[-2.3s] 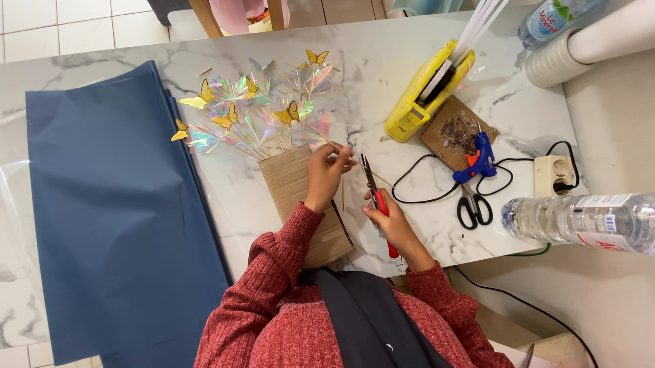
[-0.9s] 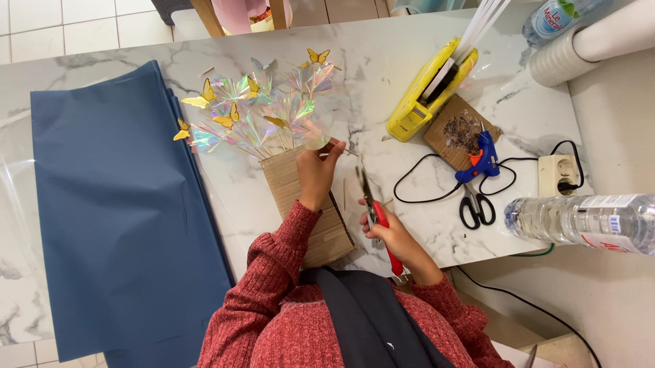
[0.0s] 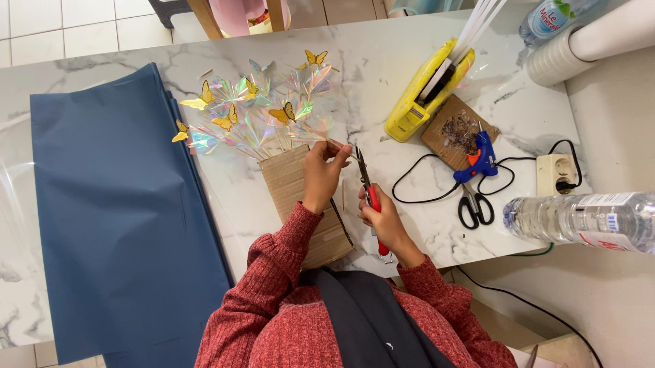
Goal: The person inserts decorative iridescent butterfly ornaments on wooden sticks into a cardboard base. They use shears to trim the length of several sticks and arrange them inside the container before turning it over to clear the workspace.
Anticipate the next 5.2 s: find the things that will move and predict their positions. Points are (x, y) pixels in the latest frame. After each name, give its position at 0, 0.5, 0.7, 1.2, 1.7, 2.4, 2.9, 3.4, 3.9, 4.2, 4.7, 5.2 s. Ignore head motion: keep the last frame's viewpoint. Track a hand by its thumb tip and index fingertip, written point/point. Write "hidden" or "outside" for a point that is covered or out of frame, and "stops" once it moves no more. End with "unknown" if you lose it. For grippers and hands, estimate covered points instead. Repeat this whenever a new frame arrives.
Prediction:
red and white pruning shears: (370, 194) (374, 200) (373, 198) (374, 199) (372, 200) (402, 195) (391, 197) (390, 194) (390, 193) (390, 193) (386, 195) (384, 193)
iridescent butterfly ornament on a stick: (310, 129) (318, 124) (313, 127) (322, 126) (329, 129) (399, 115) (333, 107) (320, 122) (324, 122) stops
left hand: (349, 145)/(344, 151) (352, 144)/(347, 151) (353, 145)/(349, 151) (359, 148)/(352, 153) (361, 151)/(353, 153) (408, 146)/(396, 146) (372, 128)/(366, 134) (362, 137)/(359, 142) stops
right hand: (362, 212)/(360, 197) (366, 227)/(355, 191) (365, 222)/(357, 194) (364, 227)/(359, 199) (363, 230)/(353, 197) (396, 224)/(379, 193) (406, 238)/(392, 217) (386, 228)/(371, 193) (377, 214)/(377, 199) (377, 219)/(373, 196) (375, 223)/(366, 194) (372, 212)/(370, 198)

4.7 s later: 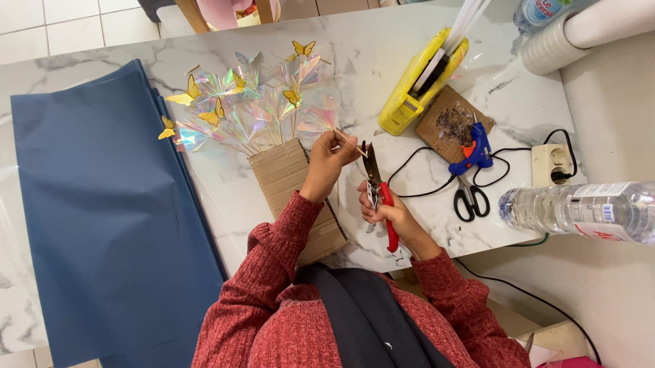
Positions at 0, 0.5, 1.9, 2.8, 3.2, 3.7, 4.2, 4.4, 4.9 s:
red and white pruning shears: (379, 190) (377, 188) (371, 208) (371, 208) (370, 198) (375, 207) (347, 208) (348, 204) (350, 200)
iridescent butterfly ornament on a stick: (318, 116) (319, 115) (319, 122) (298, 121) (298, 115) (307, 111) (308, 115) stops
left hand: (354, 137)/(353, 142) (356, 134)/(352, 140) (334, 160)/(338, 163) (315, 150)/(320, 148) (314, 146)/(312, 137) (308, 147)/(307, 136) (321, 147)/(319, 140) (314, 147)/(310, 142) (313, 147)/(310, 144)
right hand: (369, 218)/(360, 188) (366, 207)/(364, 193) (348, 163)/(349, 162) (339, 172)/(336, 174) (361, 223)/(380, 181) (371, 228)/(363, 209) (344, 230)/(334, 213) (345, 230)/(338, 212) (347, 224)/(337, 205)

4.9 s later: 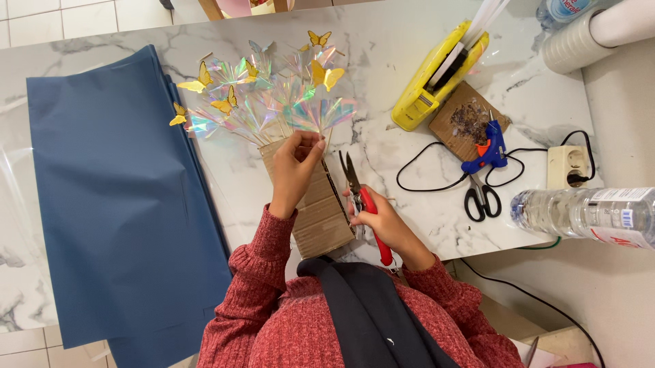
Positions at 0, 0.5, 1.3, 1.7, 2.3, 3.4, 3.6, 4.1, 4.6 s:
red and white pruning shears: (360, 197) (362, 193) (380, 200) (367, 197) (375, 186) (397, 180) stops
cardboard base with butterfly ornaments: (308, 195) (308, 195) (308, 195) (308, 195) (308, 195) (308, 195) (297, 197) (326, 205) (324, 205)
iridescent butterfly ornament on a stick: (324, 108) (330, 124) (311, 129) (312, 132) (309, 131) (312, 121) (318, 124) (306, 76) (301, 90)
left hand: (323, 142)/(321, 138) (334, 156)/(331, 151) (324, 147)/(329, 152) (330, 152)/(332, 141) (326, 152)/(327, 136) (287, 155)/(272, 148) (277, 166)/(245, 159) (323, 176)/(285, 155) (320, 178)/(284, 157)
right hand: (355, 221)/(346, 201) (358, 221)/(341, 187) (375, 224)/(364, 208) (363, 220)/(358, 209) (366, 212)/(356, 176) (319, 160)/(316, 147) (323, 157)/(322, 158) (309, 113)/(309, 114) (308, 126)/(309, 126)

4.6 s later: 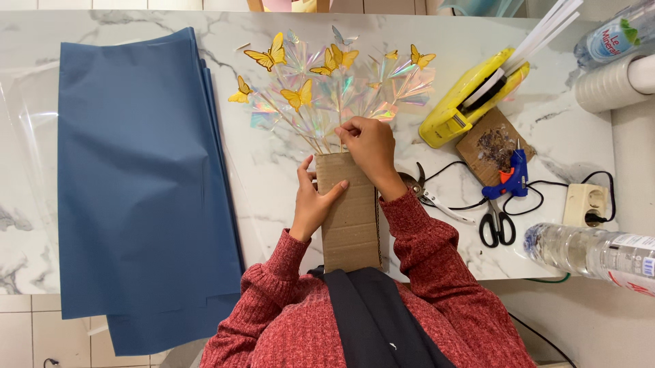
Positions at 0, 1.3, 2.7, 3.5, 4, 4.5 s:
cardboard base with butterfly ornaments: (348, 212) (351, 215) (349, 218) (351, 216) (361, 199) (377, 146)
iridescent butterfly ornament on a stick: (340, 95) (340, 105) (339, 122) (343, 120) (313, 120) hidden
left hand: (347, 184)/(311, 158) (349, 189)/(315, 158) (343, 190)/(308, 160) (345, 189)/(310, 159) (350, 176)/(316, 157) (328, 170)/(319, 158)
right hand: (341, 131)/(342, 132) (345, 133)/(347, 137) (339, 155)/(343, 160) (345, 152)/(348, 156) (343, 166)/(362, 151) (354, 123)/(348, 111)

